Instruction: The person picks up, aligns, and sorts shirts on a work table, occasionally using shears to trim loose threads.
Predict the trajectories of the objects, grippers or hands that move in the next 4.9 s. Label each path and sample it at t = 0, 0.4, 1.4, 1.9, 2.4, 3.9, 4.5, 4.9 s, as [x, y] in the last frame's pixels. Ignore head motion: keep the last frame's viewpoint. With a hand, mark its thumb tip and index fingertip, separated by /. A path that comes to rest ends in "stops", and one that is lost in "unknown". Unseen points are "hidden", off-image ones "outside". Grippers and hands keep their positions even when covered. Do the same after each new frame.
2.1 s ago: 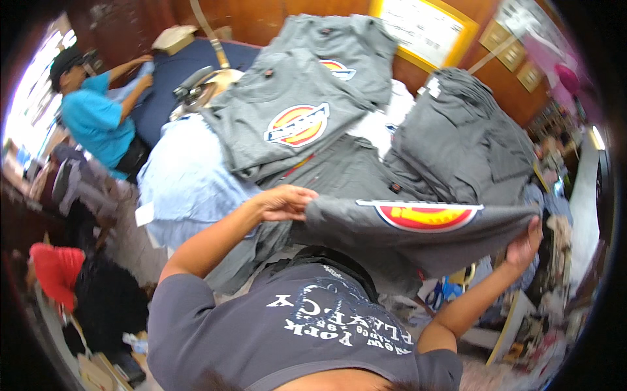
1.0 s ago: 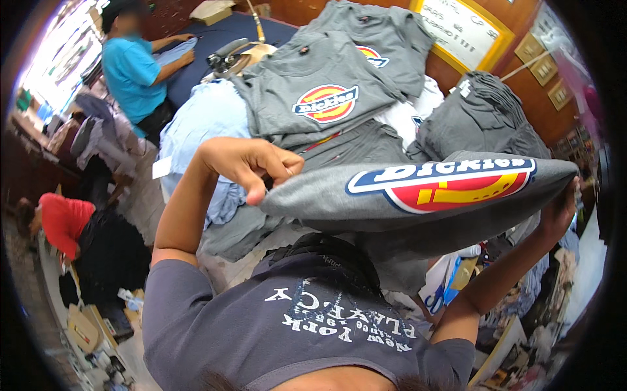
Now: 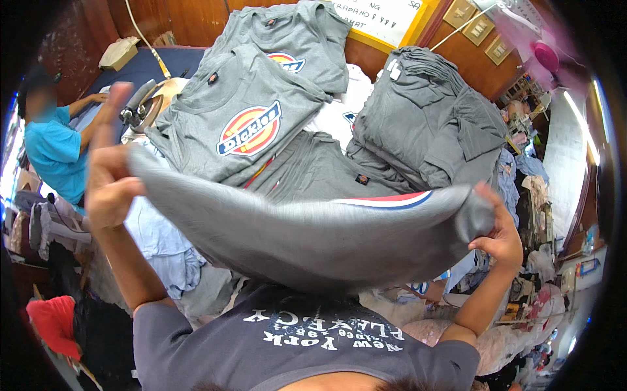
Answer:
gray Dickies logo T-shirt: [313, 235] [277, 51] [296, 58] [296, 58] [296, 58] [296, 58] hidden hidden
gray Dickies logo T-shirt: [328, 178] [328, 178] [328, 178] [328, 178] [328, 178] [351, 234] [352, 220] [345, 223]
left hand: [128, 174]/[126, 132] [143, 11]/[152, 4] [253, 150]/[257, 148] [371, 181]/[375, 168] [401, 170]/[387, 148] [249, 193]/[248, 197] [301, 63]/[301, 47] [291, 213]/[284, 196]
right hand: [480, 246]/[486, 191] [445, 37]/[438, 25] [386, 228]/[388, 225] [329, 214]/[359, 184] [362, 209]/[368, 195] [431, 274]/[434, 269] [487, 200]/[493, 194] [403, 260]/[411, 260]

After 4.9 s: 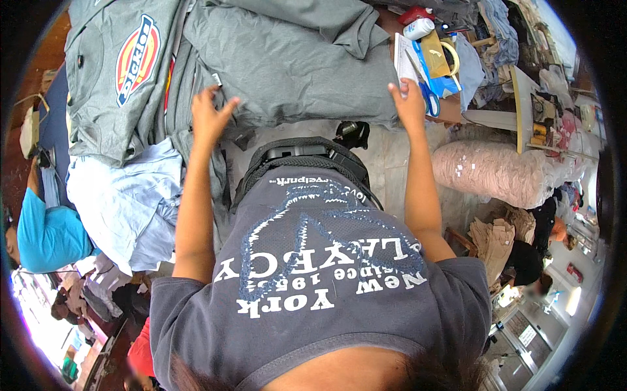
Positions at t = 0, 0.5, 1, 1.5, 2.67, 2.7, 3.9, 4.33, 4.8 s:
gray Dickies logo T-shirt: [299, 68] [284, 66] [282, 63] [289, 60] [285, 60] [285, 59] [287, 52] stops
left hand: [232, 95]/[214, 84] [187, 109]/[179, 103] [178, 110]/[171, 104] [183, 110]/[183, 104] [248, 102]/[229, 75] [243, 102]/[223, 76] [288, 92]/[293, 76] [266, 96]/[266, 77] [239, 97]/[235, 76]
right hand: [394, 83]/[404, 81] [411, 73]/[412, 75] [423, 73]/[420, 68] [413, 97]/[412, 84] [334, 95]/[342, 67] [334, 95]/[342, 67] [373, 20]/[379, 9] [360, 59]/[357, 47] [372, 71]/[376, 58]

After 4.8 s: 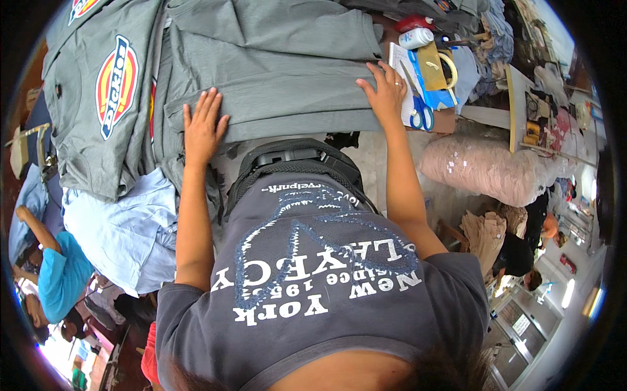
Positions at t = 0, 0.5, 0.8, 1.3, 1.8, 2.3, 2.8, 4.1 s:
gray Dickies logo T-shirt: [274, 64] [280, 70] [281, 71] [272, 69] [266, 63] [255, 53] [250, 51] [253, 57]
blue-handled scissors: [417, 104] [417, 104] [417, 104] [417, 104] [417, 104] [417, 104] [417, 104] [316, 130]
left hand: [226, 116]/[220, 95] [186, 104]/[185, 88] [177, 104]/[175, 96] [172, 100]/[172, 95] [193, 112]/[193, 109] [288, 132]/[274, 121] [274, 91]/[274, 98] [278, 109]/[272, 106]
right hand: [365, 81]/[369, 67] [398, 77]/[397, 66] [405, 75]/[405, 68] [391, 71]/[397, 64] [315, 84]/[321, 72] outside [403, 90]/[408, 82] [319, 144]/[324, 112]

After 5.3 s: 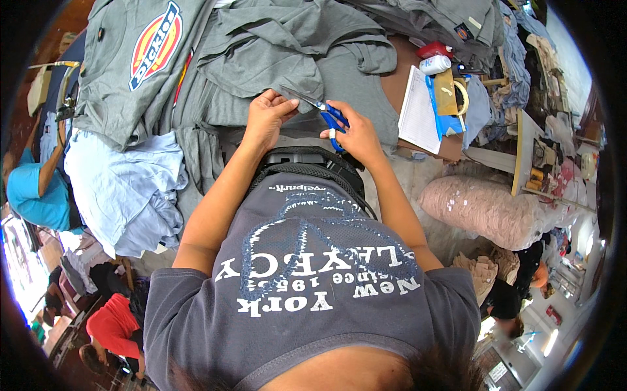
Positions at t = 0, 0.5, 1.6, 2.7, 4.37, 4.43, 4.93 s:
gray Dickies logo T-shirt: [284, 51] [284, 54] [293, 47] [286, 54] [308, 114] [313, 103] [309, 177]
blue-handled scissors: [325, 110] [334, 113] [423, 123] stops
left hand: [297, 102]/[294, 93] [297, 103]/[293, 96] [304, 105]/[308, 89] [263, 81]/[267, 62] [269, 122]/[285, 86] [284, 106]/[290, 66] [143, 230]/[146, 185]
right hand: [324, 135]/[334, 106] [336, 136]/[347, 112] [306, 98]/[310, 82] [323, 48]/[340, 30] [430, 83]/[392, 58] [419, 67]/[382, 48] [487, 235]/[483, 181]

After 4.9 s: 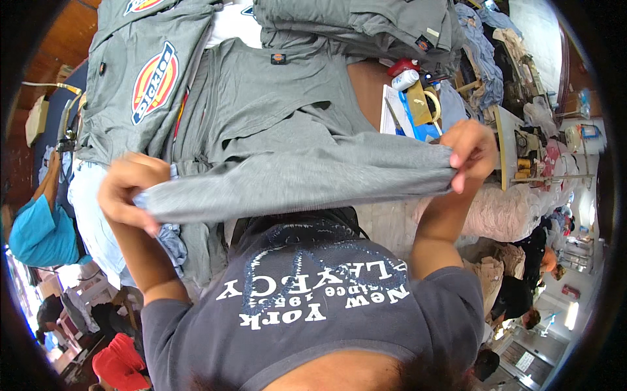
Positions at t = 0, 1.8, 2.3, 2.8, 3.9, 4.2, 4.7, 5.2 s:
gray Dickies logo T-shirt: [299, 176] hidden [259, 56] hidden [295, 111] [293, 114] [290, 116] [298, 112]

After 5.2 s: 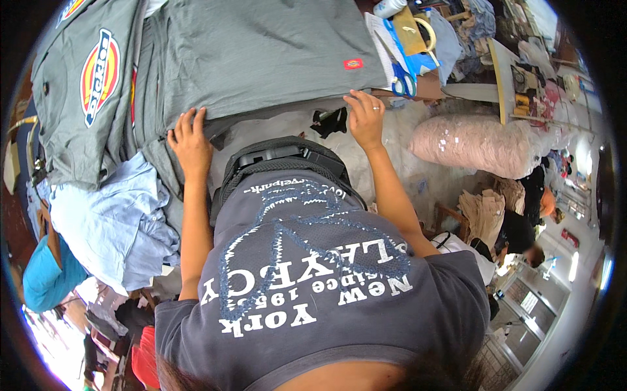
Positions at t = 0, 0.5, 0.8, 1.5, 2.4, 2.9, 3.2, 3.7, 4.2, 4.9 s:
gray Dickies logo T-shirt: [269, 57] [269, 51] [269, 51] [259, 66] [255, 75] [257, 76] [270, 111] [297, 143] [271, 137] [263, 116]
left hand: [198, 137]/[203, 109] [172, 104]/[165, 98] [172, 104]/[164, 100] [196, 177]/[196, 173] [186, 136]/[178, 129] [178, 78]/[199, 72] [208, 130]/[225, 131] [203, 114]/[237, 118] [173, 118]/[185, 115] [154, 128]/[167, 114]
right hand: [356, 110]/[349, 98] [379, 82]/[388, 78] [383, 85]/[386, 77] [357, 142]/[363, 141] [343, 98]/[349, 98] [341, 70]/[340, 65] [338, 156]/[338, 164] [384, 143]/[375, 140] [366, 137]/[353, 137] [391, 97]/[369, 87]

